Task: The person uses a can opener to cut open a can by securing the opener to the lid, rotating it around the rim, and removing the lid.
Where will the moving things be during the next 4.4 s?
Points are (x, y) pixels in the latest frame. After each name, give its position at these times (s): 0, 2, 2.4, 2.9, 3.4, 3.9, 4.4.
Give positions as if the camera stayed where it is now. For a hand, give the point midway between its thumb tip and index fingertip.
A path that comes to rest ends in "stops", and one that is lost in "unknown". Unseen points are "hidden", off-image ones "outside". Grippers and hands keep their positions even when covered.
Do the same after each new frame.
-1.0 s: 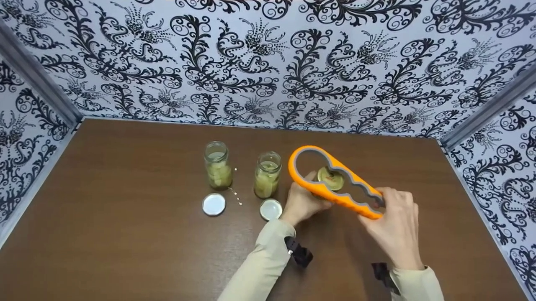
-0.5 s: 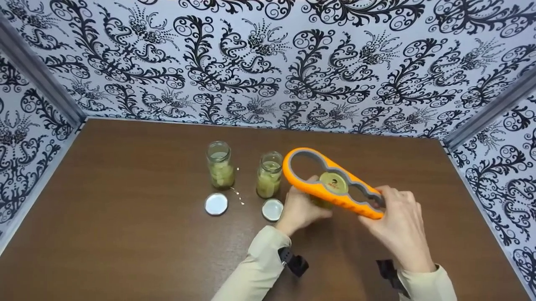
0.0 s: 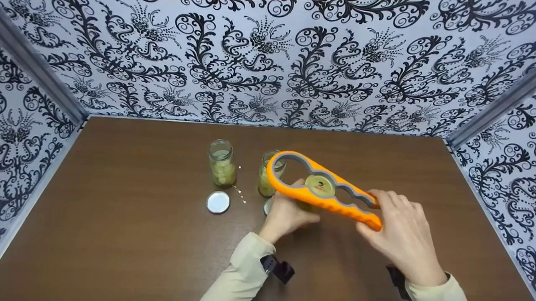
orange and grey jar opener: (323, 189) (334, 227) (354, 182) (364, 180) (367, 181) (367, 186) (367, 188)
glass jar of dark yellow fruit: (312, 201) (319, 229) (323, 209) (323, 193) (324, 184) (326, 177) (328, 176)
gold jar lid with white underside: (320, 186) (335, 224) (353, 182) (362, 177) (365, 180) (367, 184) (365, 186)
left hand: (317, 206) (330, 237) (330, 216) (332, 198) (332, 187) (331, 175) (330, 169)
right hand: (366, 212) (373, 210) (390, 207) (396, 212) (399, 214) (398, 219) (399, 221)

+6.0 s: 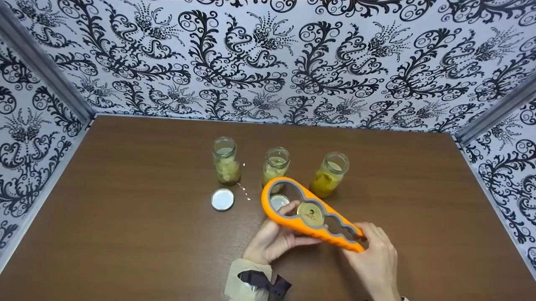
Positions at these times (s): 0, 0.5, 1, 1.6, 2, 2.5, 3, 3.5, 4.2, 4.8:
orange and grey jar opener: (313, 215) (310, 217) (324, 211) (337, 208) (340, 208) (340, 209) (341, 212) (342, 216) (317, 240) (297, 252)
gold jar lid with white underside: (311, 215) (308, 217) (305, 226) hidden hidden hidden hidden (319, 210) stops
left hand: (299, 208) (301, 209) (312, 211) (332, 214) (334, 214) (331, 212) (326, 210) (299, 210) (252, 200) (243, 205)
right hand: (349, 237) (346, 238) (360, 236) (371, 236) (374, 237) (373, 237) (374, 240) (377, 243) (355, 253) (335, 259)

